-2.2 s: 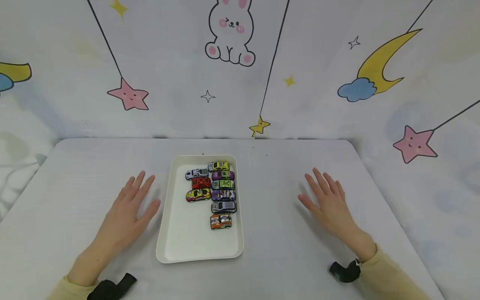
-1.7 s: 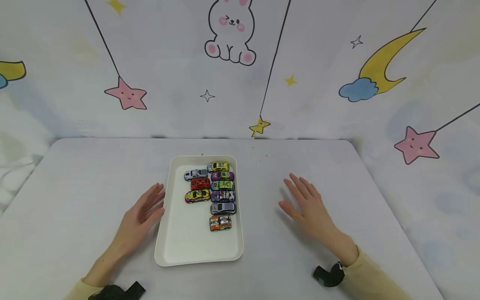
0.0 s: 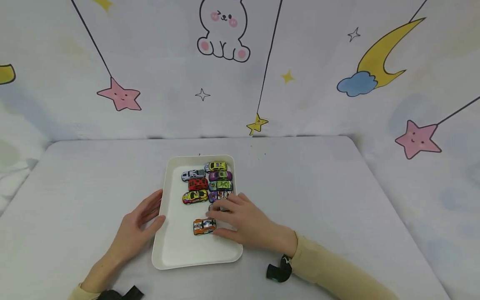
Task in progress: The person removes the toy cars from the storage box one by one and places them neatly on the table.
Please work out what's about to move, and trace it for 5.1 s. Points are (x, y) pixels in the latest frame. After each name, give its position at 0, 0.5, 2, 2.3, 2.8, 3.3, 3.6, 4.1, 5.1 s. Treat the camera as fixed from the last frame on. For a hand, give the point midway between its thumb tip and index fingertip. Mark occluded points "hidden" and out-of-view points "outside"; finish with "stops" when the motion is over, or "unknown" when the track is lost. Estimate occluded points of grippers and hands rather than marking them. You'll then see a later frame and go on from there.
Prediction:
orange and white toy car: (205, 226) (207, 227) (239, 180) (258, 168) stops
right hand: (212, 226) (210, 228) (246, 183) (264, 170) (265, 170) (264, 168) (265, 167) (265, 165) (231, 204)

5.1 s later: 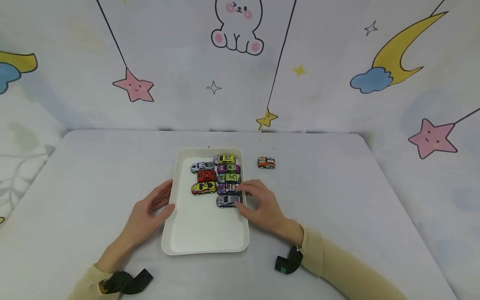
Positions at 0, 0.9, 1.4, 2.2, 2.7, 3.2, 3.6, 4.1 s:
silver toy car: (229, 201) (229, 204) (229, 204) (228, 202) (228, 197) (238, 185) (254, 173) (266, 171)
right hand: (238, 197) (235, 206) (235, 207) (233, 204) (234, 199) (244, 187) (261, 176) (274, 172)

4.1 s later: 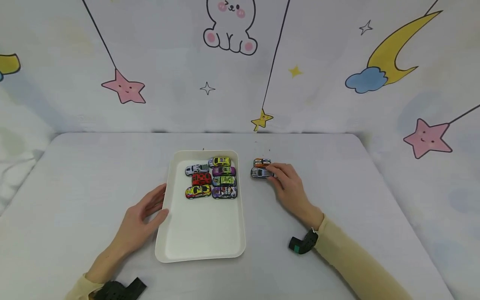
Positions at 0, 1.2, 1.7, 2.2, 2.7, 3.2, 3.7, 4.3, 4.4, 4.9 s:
right hand: (269, 173) (270, 173) (271, 170) (237, 192) (232, 192) (231, 196) (230, 198) (228, 195) (229, 194) (232, 190)

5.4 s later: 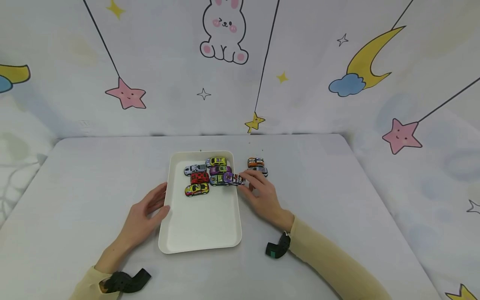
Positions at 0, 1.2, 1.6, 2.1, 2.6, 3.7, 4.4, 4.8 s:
purple and white toy car: (235, 179) (256, 179) stops
right hand: (241, 182) (262, 178) (262, 181) (263, 180) (265, 180) (258, 182) (230, 194) (228, 185)

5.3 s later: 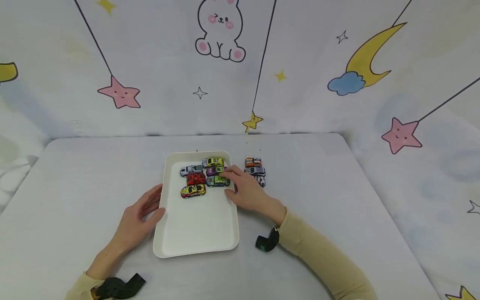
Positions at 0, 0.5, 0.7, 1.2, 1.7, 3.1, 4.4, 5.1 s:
lime green toy car: (218, 181) (218, 188) (218, 189) (218, 182) (227, 172) (272, 163) stops
right hand: (223, 184) (223, 189) (222, 190) (222, 184) (232, 176) (279, 162) stops

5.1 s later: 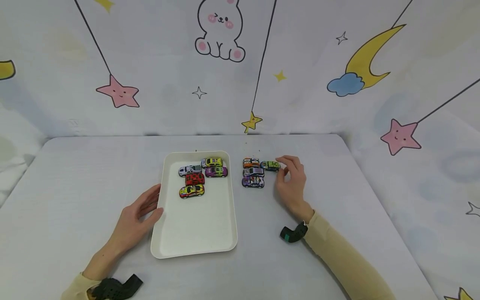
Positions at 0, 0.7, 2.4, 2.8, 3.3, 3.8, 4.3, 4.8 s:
magenta and green toy car: (216, 172) (216, 172) (217, 173) (217, 175) (216, 175) (216, 169) (233, 174) (243, 175)
right hand: (281, 165) (242, 197) (220, 173) (221, 176) (220, 175) (221, 173) (239, 177) (250, 177)

